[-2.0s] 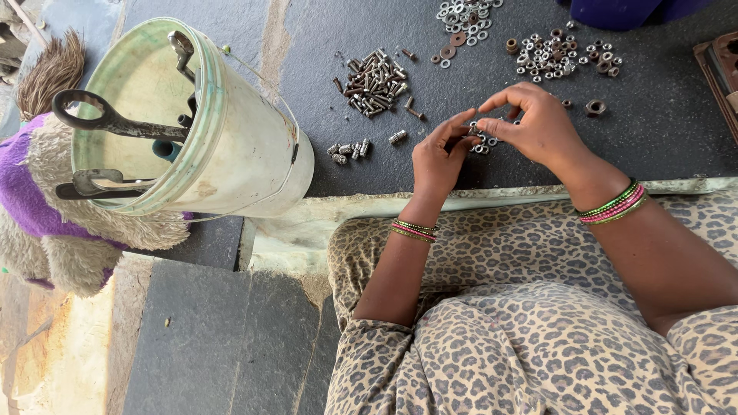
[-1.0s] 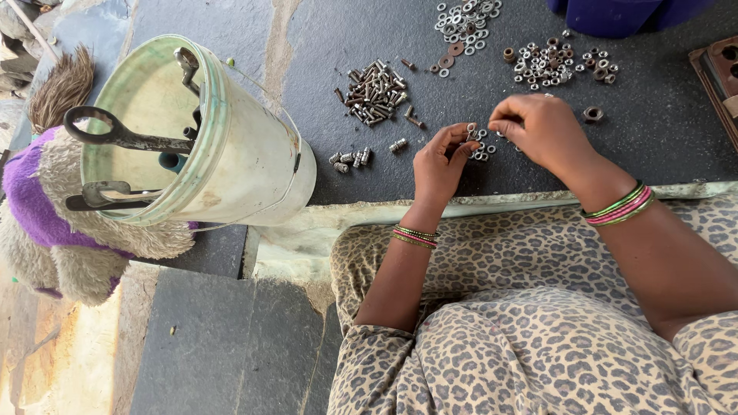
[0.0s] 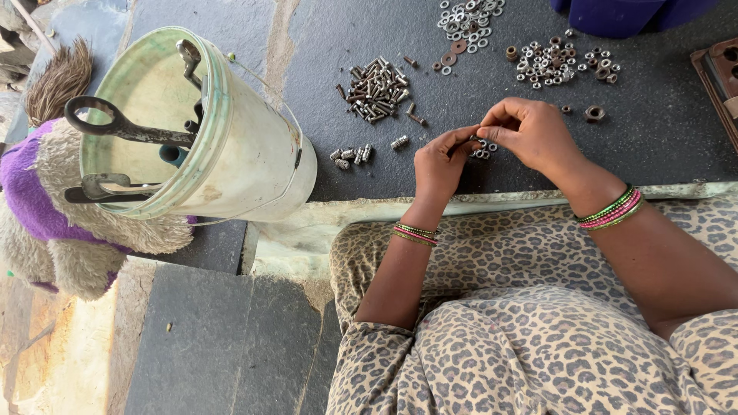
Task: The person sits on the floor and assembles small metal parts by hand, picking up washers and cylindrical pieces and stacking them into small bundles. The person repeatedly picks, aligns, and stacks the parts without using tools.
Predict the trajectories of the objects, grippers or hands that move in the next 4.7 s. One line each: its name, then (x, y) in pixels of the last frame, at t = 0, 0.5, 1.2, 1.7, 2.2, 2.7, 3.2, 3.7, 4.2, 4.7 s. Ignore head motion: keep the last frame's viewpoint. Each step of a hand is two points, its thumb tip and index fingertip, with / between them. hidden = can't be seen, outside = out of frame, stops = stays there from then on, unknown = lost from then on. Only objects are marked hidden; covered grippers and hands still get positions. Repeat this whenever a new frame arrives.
left hand: (470, 145)/(475, 127) (468, 144)/(467, 120) (476, 144)/(475, 121) (471, 147)/(479, 127) (471, 146)/(470, 121) (470, 146)/(471, 123) (474, 148)/(467, 108) (476, 149)/(467, 124) (473, 144)/(453, 128) (468, 142)/(452, 130)
right hand: (480, 132)/(485, 127) (479, 137)/(480, 128) (494, 131)/(497, 123) (483, 137)/(492, 126) (514, 107)/(511, 94) (532, 112)/(536, 105) (489, 140)/(494, 131) (477, 143)/(493, 129) (501, 118)/(486, 125) (490, 142)/(483, 132)

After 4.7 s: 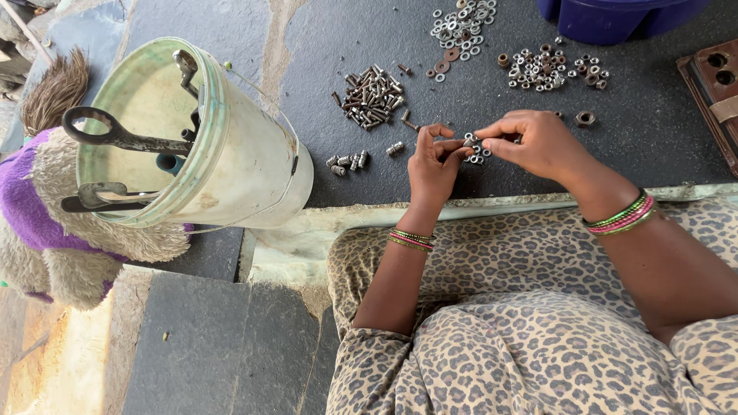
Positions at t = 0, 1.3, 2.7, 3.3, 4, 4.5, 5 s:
bolt stacked with washers: (469, 143) hidden (370, 154) stops
small steel bolt: hidden hidden (448, 118) (478, 127) (482, 135) (480, 137) (472, 129)
left hand: (465, 147)/(449, 135) (386, 145)/(384, 140) (448, 123)/(446, 116) (476, 134)/(473, 125) (481, 145)/(482, 128) (479, 147)/(480, 119) (474, 136)/(475, 122)
right hand: (486, 146)/(480, 136) (489, 144)/(485, 126) (500, 152)/(490, 136) (498, 150)/(499, 138) (493, 139)/(492, 131) (491, 137)/(494, 127) (499, 148)/(503, 139)

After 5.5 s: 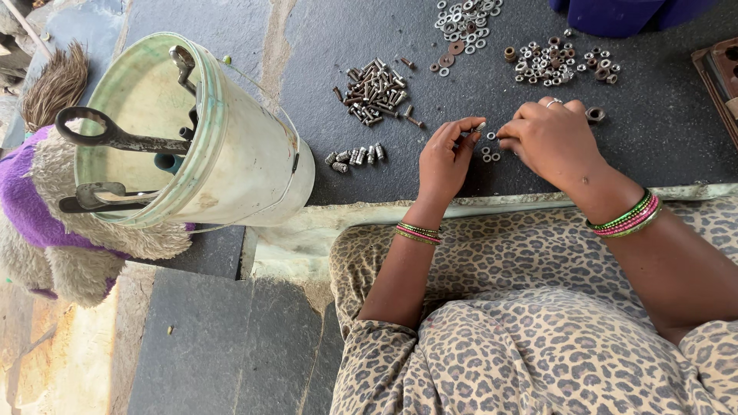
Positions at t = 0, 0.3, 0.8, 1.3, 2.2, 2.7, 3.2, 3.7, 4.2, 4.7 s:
right hand: (504, 144)/(505, 138) (497, 142)/(504, 133) (496, 137)/(498, 129) (509, 126)/(507, 117) (498, 133)/(497, 126) (511, 135)/(517, 123) (506, 135)/(507, 129) (495, 135)/(499, 124) (495, 131)/(498, 124) (503, 126)/(500, 116)

